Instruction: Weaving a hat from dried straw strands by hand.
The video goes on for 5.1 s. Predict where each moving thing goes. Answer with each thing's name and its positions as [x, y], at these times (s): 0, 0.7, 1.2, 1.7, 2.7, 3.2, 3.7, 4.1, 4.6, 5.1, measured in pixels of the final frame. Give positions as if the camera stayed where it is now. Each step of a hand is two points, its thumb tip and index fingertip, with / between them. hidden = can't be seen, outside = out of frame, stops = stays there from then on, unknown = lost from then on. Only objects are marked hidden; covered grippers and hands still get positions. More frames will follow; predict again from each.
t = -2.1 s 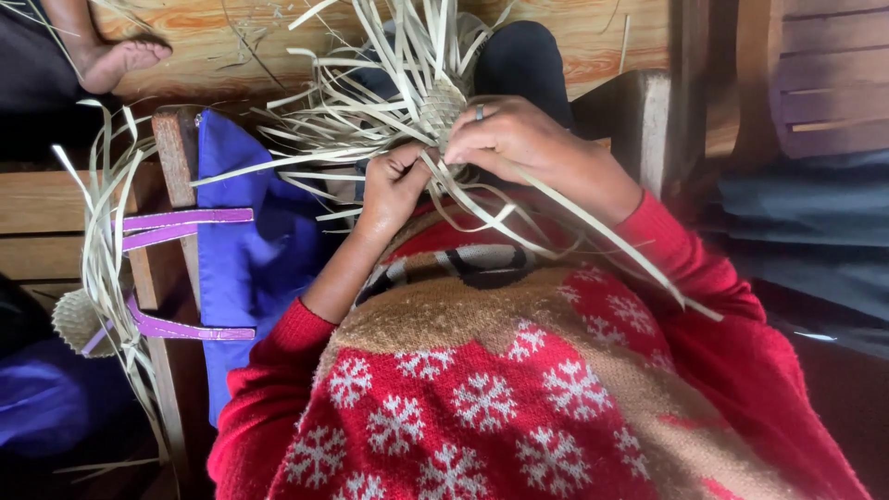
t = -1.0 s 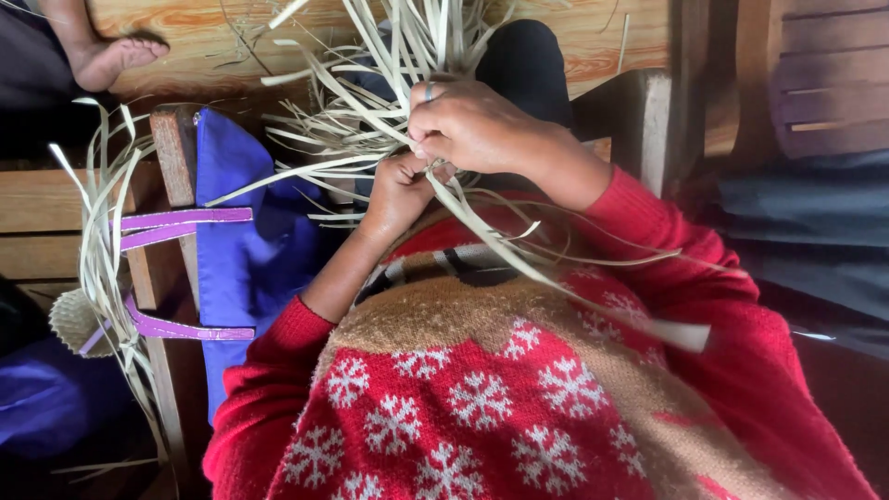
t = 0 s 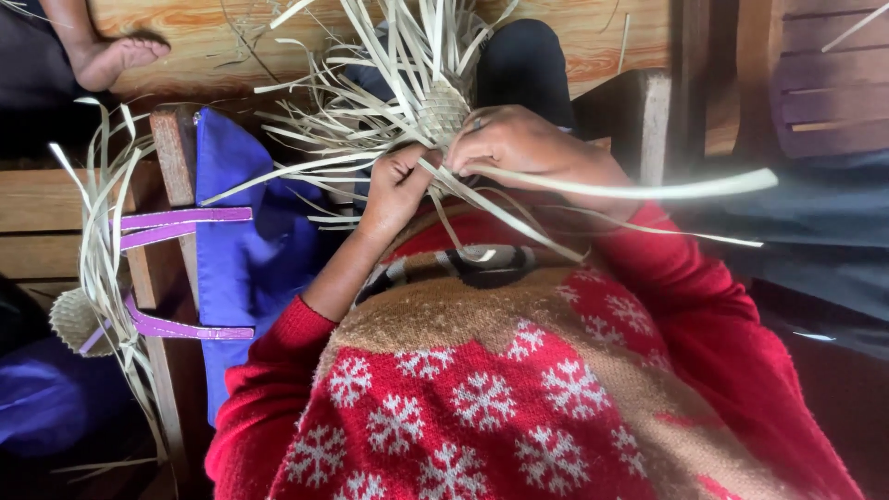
left hand: [436, 157]/[436, 176] [442, 163]/[447, 162] [443, 160]/[448, 167] [442, 157]/[420, 183] [430, 144]/[424, 175] [431, 143]/[431, 163] [422, 134]/[417, 172] [428, 138]/[431, 154] [423, 147]/[414, 145] [433, 157]/[425, 150]
right hand: [455, 174]/[457, 175] [465, 167]/[460, 169] [446, 133]/[434, 142] [418, 119]/[412, 121] [460, 162]/[455, 165] [441, 166]/[422, 169] [484, 163]/[466, 177] [445, 147]/[448, 134] [435, 136]/[427, 126] [439, 145]/[434, 145]

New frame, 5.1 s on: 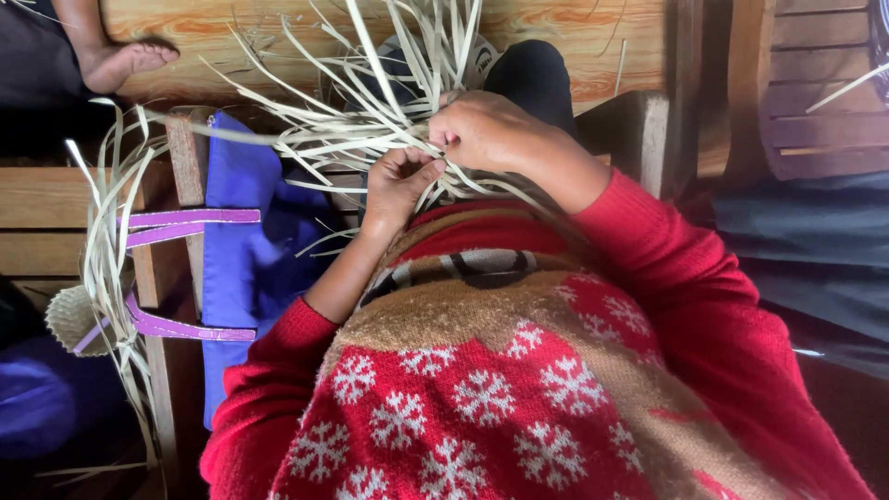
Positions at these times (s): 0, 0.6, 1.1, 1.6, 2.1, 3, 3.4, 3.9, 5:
partly woven straw hat with loose strands: [433, 125] [436, 125] [438, 127] [438, 128] [452, 123] [446, 128] [445, 130] [444, 126] [436, 126]
left hand: [441, 166]/[434, 159] [447, 163]/[450, 156] [441, 170]/[440, 161] [450, 145]/[448, 134] [451, 134]/[442, 154] [457, 165]/[466, 161] [451, 163]/[460, 163] [450, 158]/[457, 166] [437, 155]/[450, 162]
right hand: [448, 155]/[443, 155] [460, 138]/[452, 143] [420, 157]/[441, 150] [407, 121]/[389, 122] [479, 126]/[475, 130] [440, 158]/[441, 148] [459, 177]/[473, 173] [447, 143]/[440, 148] [454, 170]/[448, 168]

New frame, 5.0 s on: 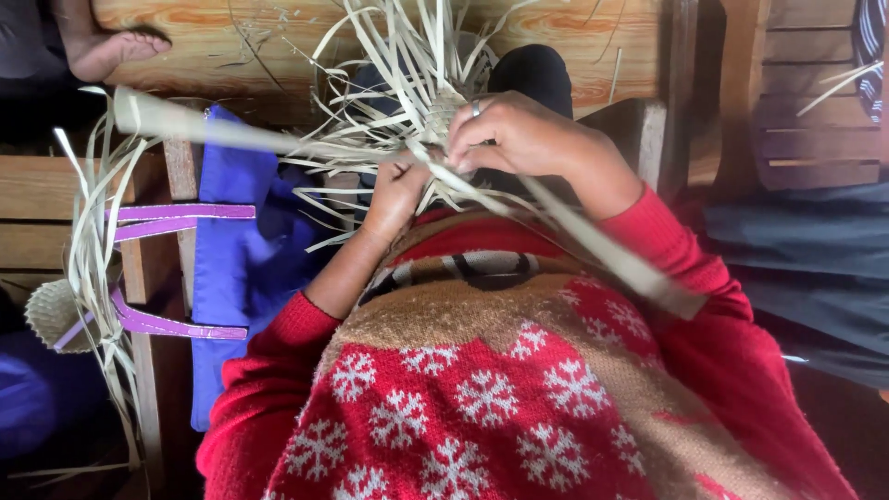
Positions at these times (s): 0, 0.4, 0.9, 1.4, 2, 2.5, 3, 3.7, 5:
partly woven straw hat with loose strands: [439, 125] [439, 123] [417, 112] [432, 126] [437, 141] [431, 139] [421, 139] [421, 139] [463, 130]
left hand: [438, 154]/[451, 162] [439, 154]/[444, 159] [412, 121]/[414, 125] [420, 157]/[424, 149] [444, 166]/[439, 160] [435, 165]/[435, 170] [378, 122]/[375, 117] [435, 163]/[429, 158] [463, 158]/[459, 140]
right hand: [457, 169]/[451, 167] [428, 131]/[434, 145] [411, 120]/[420, 118] [428, 151]/[424, 135] [448, 176]/[442, 182] [422, 137]/[427, 136] [426, 206]/[445, 205] [426, 201]/[443, 201] [476, 149]/[471, 147]

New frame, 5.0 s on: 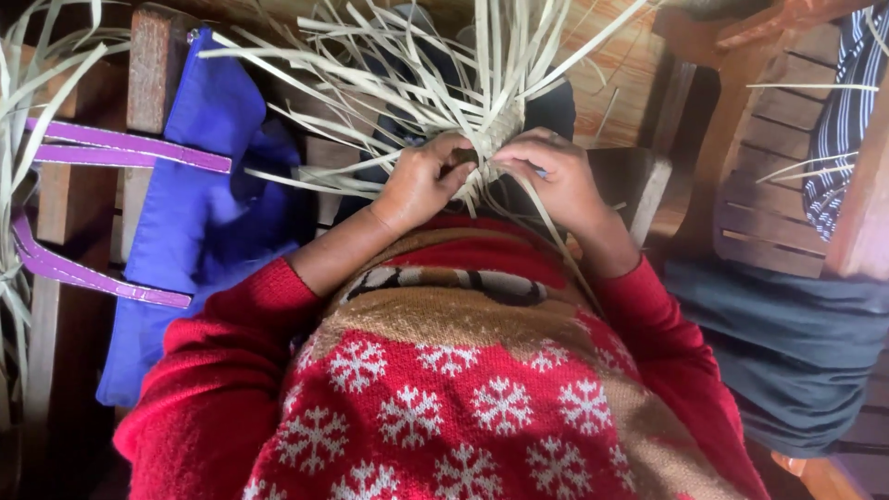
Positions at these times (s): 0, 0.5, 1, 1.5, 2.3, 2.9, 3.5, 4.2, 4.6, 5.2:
partly woven straw hat with loose strands: [486, 136] [487, 135] [469, 130] [468, 133] [474, 128] [474, 134] [474, 140] [472, 135] [471, 134] [461, 144]
left hand: [475, 164]/[476, 144] [470, 170]/[474, 162] [468, 158]/[454, 162] [468, 150]/[464, 135] [472, 150]/[471, 143] [475, 164]/[473, 158] [463, 148]/[465, 159] [463, 160]/[464, 166] [454, 137]/[449, 151] [436, 157]/[453, 155]
right hand: [497, 161]/[493, 157] [491, 154]/[485, 149] [478, 158]/[481, 154] [477, 133]/[483, 127] [479, 153]/[479, 132] [472, 150]/[473, 152] [629, 49]/[629, 12] [469, 145]/[467, 136] [423, 221]/[416, 226] [457, 167]/[449, 157]

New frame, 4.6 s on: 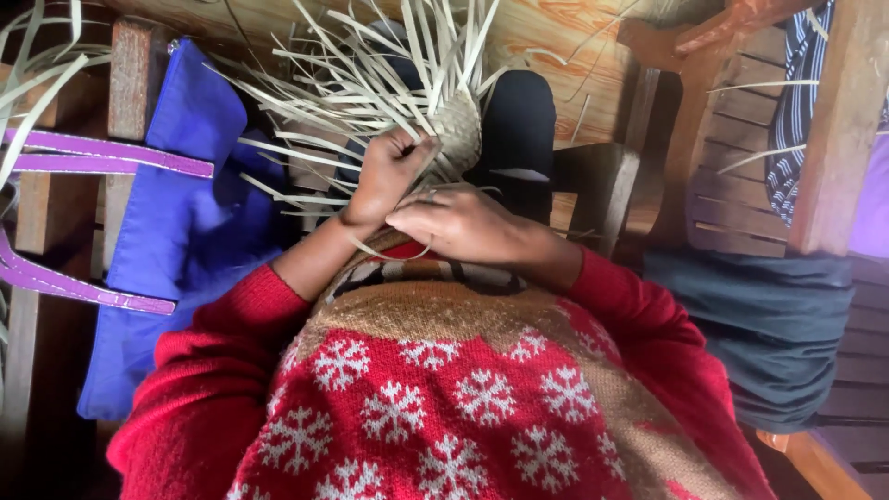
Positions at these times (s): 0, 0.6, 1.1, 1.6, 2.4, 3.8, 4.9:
left hand: [432, 138]/[428, 153] [415, 158]/[432, 155] [425, 153]/[442, 149] [441, 167]/[456, 157] [443, 164]/[448, 171] [445, 171]/[418, 193] [441, 162]/[426, 188]
right hand: [404, 216]/[398, 221] [435, 162]/[427, 153] [435, 159]/[456, 157] [467, 183]/[475, 201] [427, 147]/[424, 143] [427, 130]/[426, 119] [458, 155]/[460, 147]

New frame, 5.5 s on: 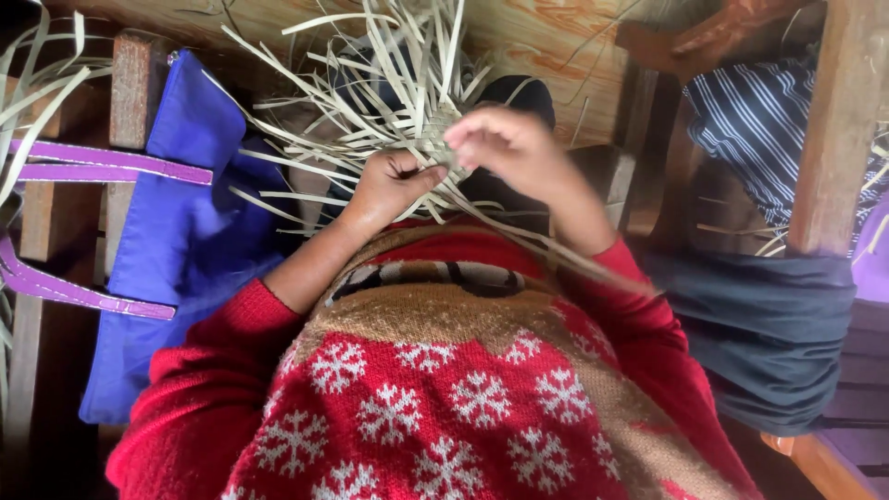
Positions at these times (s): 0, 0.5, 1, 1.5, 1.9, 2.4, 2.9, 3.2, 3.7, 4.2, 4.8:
partly woven straw hat with loose strands: [436, 142] [433, 136] [429, 136] [448, 133] [453, 132] [455, 136] [457, 135] [463, 138] [463, 137] [448, 145] [452, 135]
left hand: [447, 167]/[432, 185] [444, 179]/[440, 182] [412, 139]/[417, 176] [409, 157]/[422, 143] [418, 151]/[430, 133] [437, 165]/[440, 141] [430, 144]/[439, 130] [447, 127]/[455, 121] [454, 133]/[438, 147] [425, 169]/[430, 155] [451, 159]/[432, 155]
right hand: [488, 149]/[452, 141] [404, 135]/[412, 150] [449, 208]/[473, 211] [451, 206]/[482, 210] [450, 205]/[483, 212] [452, 206]/[483, 211] [452, 204]/[483, 211] [453, 203]/[487, 208] [498, 122]/[487, 109] [446, 152]/[442, 149] [450, 119]/[454, 122]

